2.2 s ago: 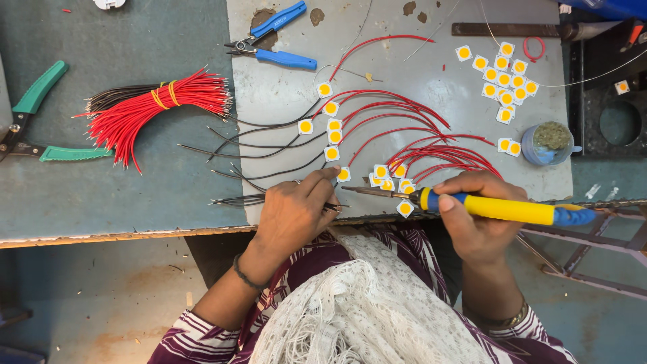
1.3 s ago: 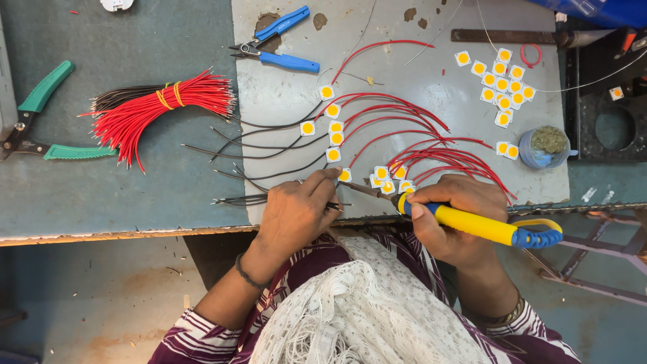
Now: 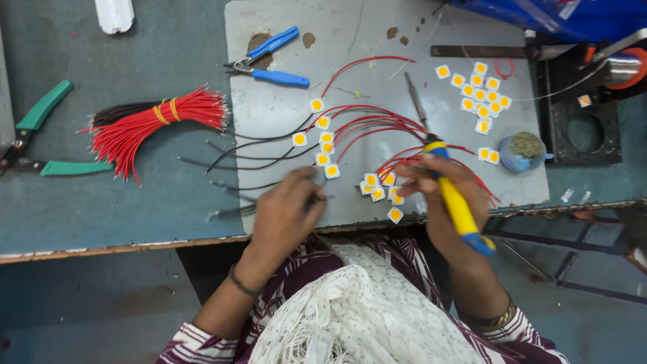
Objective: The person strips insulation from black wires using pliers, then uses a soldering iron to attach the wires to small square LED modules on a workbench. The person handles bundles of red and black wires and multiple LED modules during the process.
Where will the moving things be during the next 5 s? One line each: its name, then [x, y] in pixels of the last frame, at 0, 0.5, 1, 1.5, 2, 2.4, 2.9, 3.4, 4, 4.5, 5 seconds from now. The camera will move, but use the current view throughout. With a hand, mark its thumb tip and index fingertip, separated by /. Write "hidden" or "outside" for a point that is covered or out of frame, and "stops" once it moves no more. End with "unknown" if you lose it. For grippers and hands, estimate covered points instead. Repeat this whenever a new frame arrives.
yellow and blue soldering iron: [448, 187] [386, 170] [385, 179] [418, 184] [498, 198] [462, 217] [454, 216] [450, 230] [453, 219] stops
small bunch of black wires: [311, 200] [303, 174] [306, 215] [330, 236] [332, 230] [333, 228] stops
square LED module with red lead: [332, 171] [324, 157] [328, 165] stops
square LED module with red lead: [366, 187] [366, 184] [343, 193] stops
left hand: [321, 198]/[315, 185] [299, 179]/[299, 171] [318, 204]/[317, 198] [331, 212]/[323, 220] [332, 209]/[326, 212] [333, 209]/[326, 214] [337, 213]/[329, 212] stops
right hand: [422, 182]/[425, 157] [363, 191]/[367, 161] [357, 199]/[363, 171] [390, 197]/[404, 177] [497, 203]/[490, 177] [439, 210]/[438, 203] [424, 208]/[425, 203] [418, 217]/[421, 216] [424, 208]/[426, 205] stops

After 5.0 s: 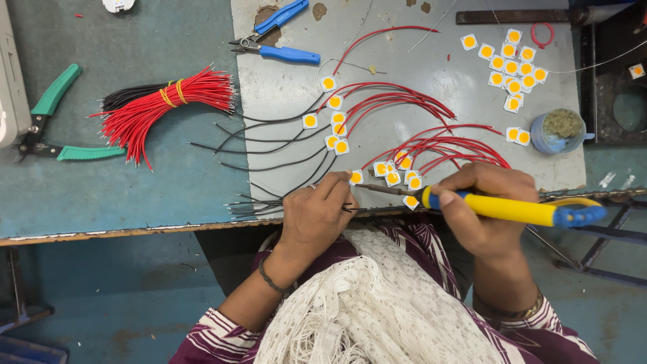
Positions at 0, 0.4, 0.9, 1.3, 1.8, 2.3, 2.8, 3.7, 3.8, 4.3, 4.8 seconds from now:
yellow and blue soldering iron: [477, 204] [475, 195] [506, 179] [513, 206] [494, 208] [493, 207] [501, 184] [485, 193] [485, 193] [485, 188] [511, 208]
small bunch of black wires: [346, 208] [346, 209] [323, 194] [310, 159] [309, 156] [311, 156] [334, 170] stops
square LED module with red lead: [356, 177] [355, 177] [349, 166] [334, 140] stops
left hand: [349, 194]/[343, 190] [349, 193]/[342, 191] [337, 183]/[331, 176] [311, 160]/[309, 151] [311, 159]/[309, 152] [311, 159]/[310, 153] [329, 174]/[328, 170] [336, 174]/[333, 172] stops
right hand: [444, 192]/[446, 189] [448, 184]/[448, 183] [488, 170]/[479, 153] [506, 201]/[491, 190] [483, 204]/[473, 196] [482, 200]/[473, 194] [501, 172]/[488, 180] [476, 183]/[467, 185] [475, 183]/[465, 185] [476, 175]/[469, 178] [502, 198]/[491, 201]

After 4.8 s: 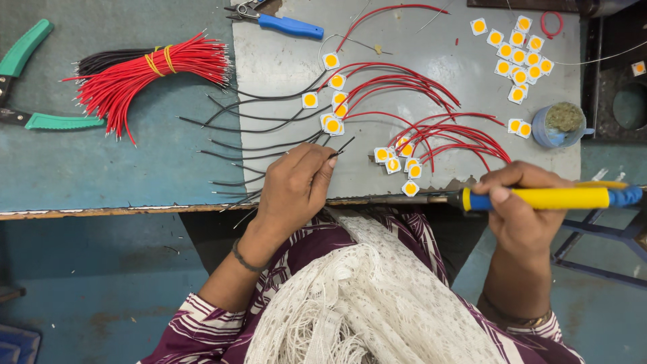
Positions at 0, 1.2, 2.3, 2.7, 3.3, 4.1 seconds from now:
yellow and blue soldering iron: [505, 199] [507, 204] [520, 174] [528, 175] [509, 174] [505, 172]
small bunch of black wires: [335, 154] hidden [336, 155] [337, 156] [339, 173] [348, 181]
square LED module with red lead: [381, 155] [381, 155] [381, 155] [381, 155] [381, 155] [362, 159]
right hand: [498, 189]/[486, 192] [499, 191]/[488, 195] [523, 149]/[511, 166] [550, 155]/[528, 167] [520, 204]/[516, 157] [498, 195]/[509, 157]

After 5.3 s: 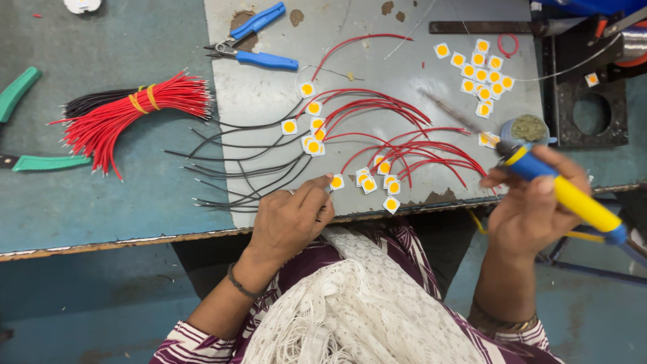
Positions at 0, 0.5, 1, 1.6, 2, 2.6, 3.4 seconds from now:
yellow and blue soldering iron: [536, 172] [568, 99] [527, 44] [509, 49] [504, 55] [510, 55] [510, 54]
right hand: [542, 182]/[544, 158] [569, 81]/[560, 89] [513, 27]/[516, 39] [495, 36]/[496, 45] [486, 48]/[487, 48] [497, 46]/[495, 47] [496, 43]/[495, 45]

